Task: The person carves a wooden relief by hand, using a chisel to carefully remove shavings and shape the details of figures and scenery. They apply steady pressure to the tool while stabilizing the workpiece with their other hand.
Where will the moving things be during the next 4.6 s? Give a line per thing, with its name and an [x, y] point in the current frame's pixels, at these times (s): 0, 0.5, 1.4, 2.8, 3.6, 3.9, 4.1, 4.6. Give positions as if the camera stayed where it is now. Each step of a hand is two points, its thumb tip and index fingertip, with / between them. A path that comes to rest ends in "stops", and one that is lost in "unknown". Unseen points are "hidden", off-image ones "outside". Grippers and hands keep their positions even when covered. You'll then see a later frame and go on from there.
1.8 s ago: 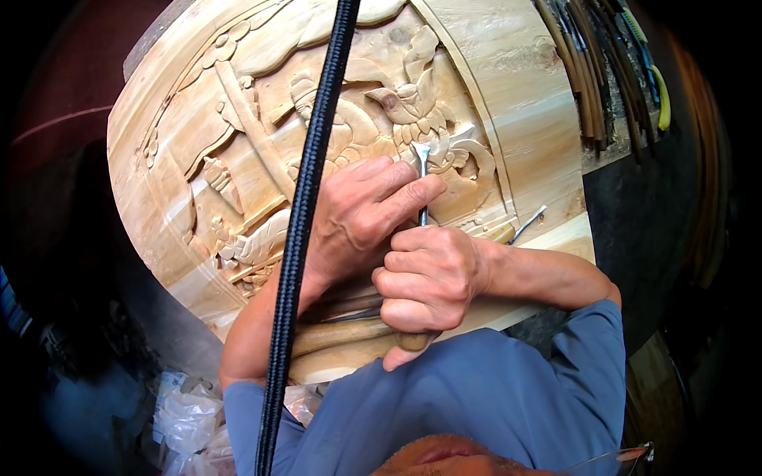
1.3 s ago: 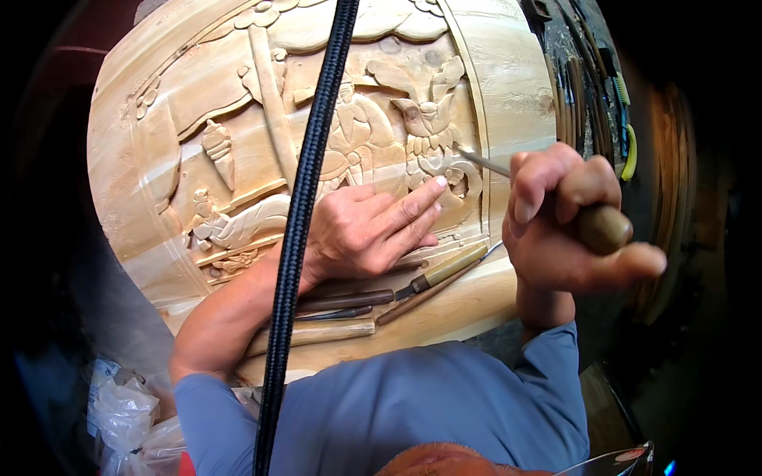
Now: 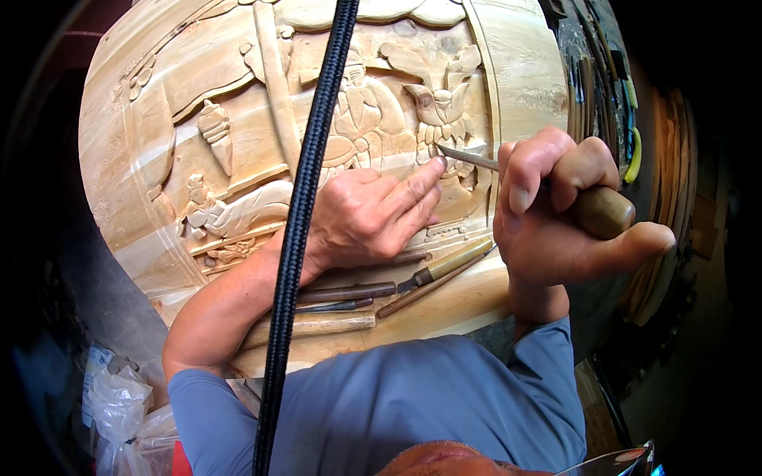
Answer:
fishtail chisel with rounded wooden handle: [524, 176] [524, 142] [495, 266] [493, 214] [494, 211] [512, 191] [521, 164] [524, 221]
left hand: [429, 210]/[430, 187] [422, 211]/[430, 192] [436, 225]/[459, 203] [424, 198]/[454, 168] [426, 193]/[459, 164] [432, 191]/[467, 152] [432, 186]/[461, 140] [438, 208]/[477, 174]
right hand: [679, 252]/[567, 200] [664, 103]/[542, 128] [563, 409]/[518, 299] [601, 357]/[532, 286] [609, 347]/[536, 280] [663, 276]/[561, 233] [684, 189]/[564, 179] [646, 333]/[566, 268]

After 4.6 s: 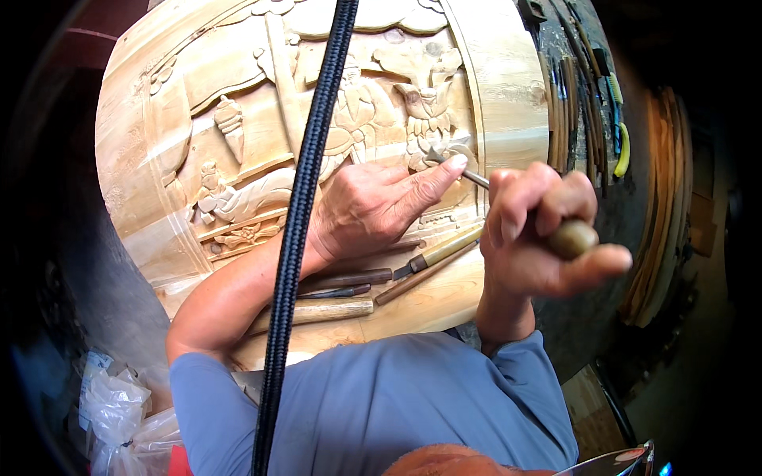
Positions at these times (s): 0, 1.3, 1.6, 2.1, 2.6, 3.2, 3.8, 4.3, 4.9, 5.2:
fishtail chisel with rounded wooden handle: [502, 194] [495, 171] [489, 167] [423, 270] [391, 225] [390, 230] [389, 222] [389, 220] stops
left hand: [428, 197]/[460, 161] [435, 193]/[459, 146] [431, 191]/[455, 142] [408, 204]/[434, 178] [409, 200]/[420, 172] [407, 187]/[420, 166] [407, 185]/[419, 164] stops
right hand: [636, 289]/[546, 234] [640, 232]/[550, 201] [638, 220]/[544, 191] [348, 344]/[419, 269] [307, 328]/[358, 291] [320, 322]/[360, 290] [313, 318]/[358, 283] [308, 313]/[355, 281] [304, 306]/[350, 278] [303, 300]/[349, 275]

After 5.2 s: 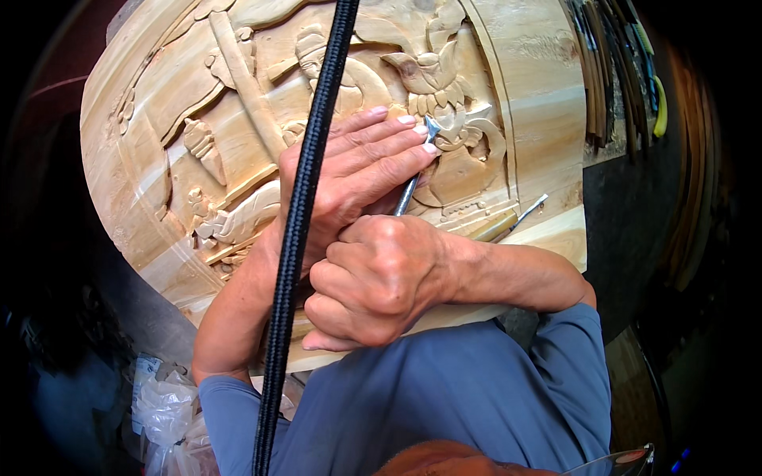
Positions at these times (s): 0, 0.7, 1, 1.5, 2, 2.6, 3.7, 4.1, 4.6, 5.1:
fishtail chisel with rounded wooden handle: [398, 217] [391, 210] [390, 205] [396, 210] [400, 221] [395, 206] [589, 186] [513, 256] [429, 248] [423, 226]
left hand: [412, 171]/[428, 148] [410, 169]/[429, 144] [406, 169]/[421, 143] [416, 179]/[425, 148] [422, 188]/[430, 154] [409, 171]/[421, 142] [444, 211]/[431, 176] [431, 208]/[462, 176] [443, 219]/[458, 195] [427, 190]/[449, 167]
right hand: [313, 323]/[359, 293] [297, 321]/[340, 284] [287, 319]/[326, 280] [305, 320]/[356, 288] [307, 331]/[361, 301] [294, 328]/[339, 286] [722, 278]/[652, 251] [495, 376]/[512, 308] [360, 363]/[406, 323] [365, 344]/[407, 300]

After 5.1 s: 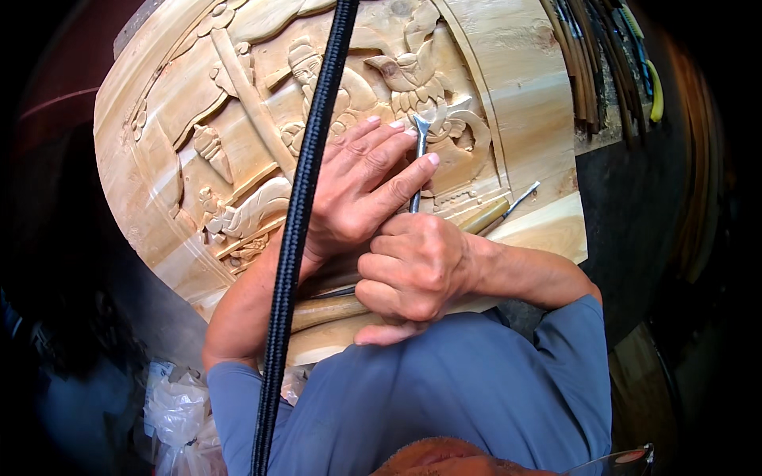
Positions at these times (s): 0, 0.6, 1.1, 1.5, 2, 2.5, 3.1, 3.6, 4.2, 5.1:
left hand: [416, 181]/[434, 157] [412, 181]/[427, 154] [413, 180]/[425, 155] [415, 178]/[425, 152] [414, 178]/[426, 155] [408, 180]/[427, 155] [412, 174]/[422, 150] [411, 170]/[416, 149] [409, 177]/[422, 150] [415, 177]/[426, 152]

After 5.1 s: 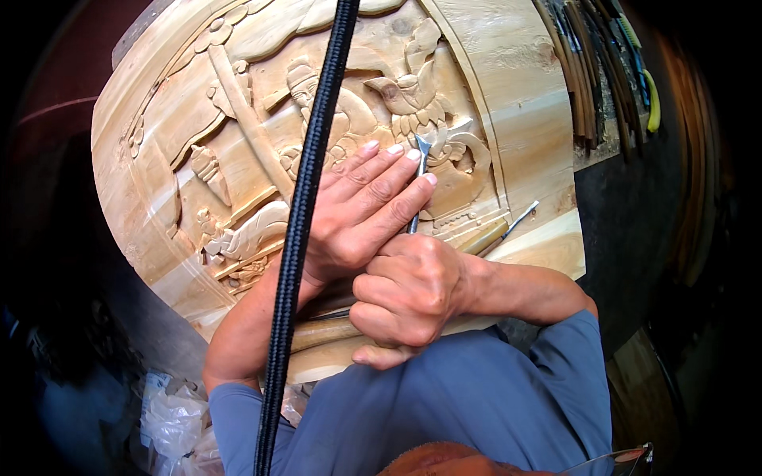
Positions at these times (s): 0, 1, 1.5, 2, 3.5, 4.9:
fishtail chisel with rounded wooden handle: [412, 233] [407, 241] [405, 241] [442, 275] [588, 51] hidden
left hand: [416, 201]/[427, 177] [402, 212]/[425, 182] [401, 212]/[420, 182] [410, 231]/[427, 209] [368, 330]/[352, 304] [405, 333]/[423, 314]
right hand: [357, 346]/[396, 308] [353, 348]/[393, 313] [355, 349]/[393, 311] [423, 369]/[450, 333] [595, 78]/[583, 49] [570, 124]/[556, 79]

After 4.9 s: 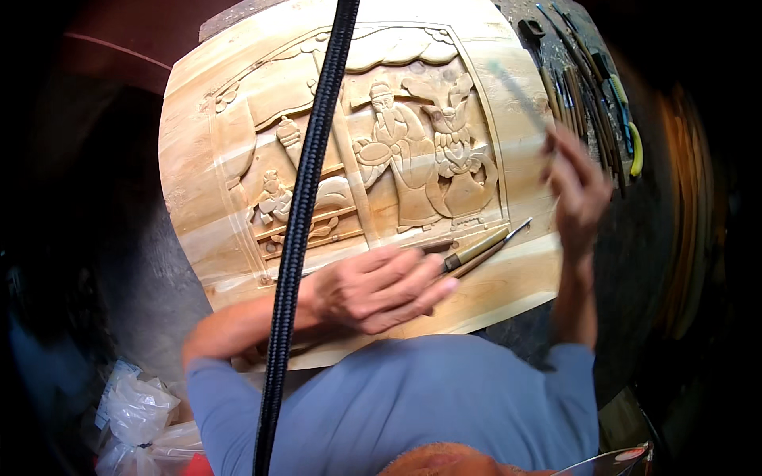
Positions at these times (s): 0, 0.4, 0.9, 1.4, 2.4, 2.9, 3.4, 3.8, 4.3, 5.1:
flat chisel with dark wooden handle: [542, 119] [449, 248] [438, 248] [436, 249] [434, 242] stops
left hand: [428, 299]/[448, 276] [465, 305]/[458, 261] [457, 314]/[436, 262] [462, 312]/[433, 260] [463, 308]/[432, 255] [466, 312]/[434, 257] [467, 310]/[434, 259] [471, 307]/[437, 257] [474, 301]/[438, 256] [475, 299]/[441, 254]
right hand: [558, 153]/[550, 122] [447, 291]/[455, 267] [420, 295]/[422, 279] [421, 292]/[421, 290] [419, 286]/[421, 289] [426, 296]/[426, 294] [425, 290]/[424, 290] [425, 288]/[426, 283] [422, 284]/[424, 287] [430, 293]/[430, 267]

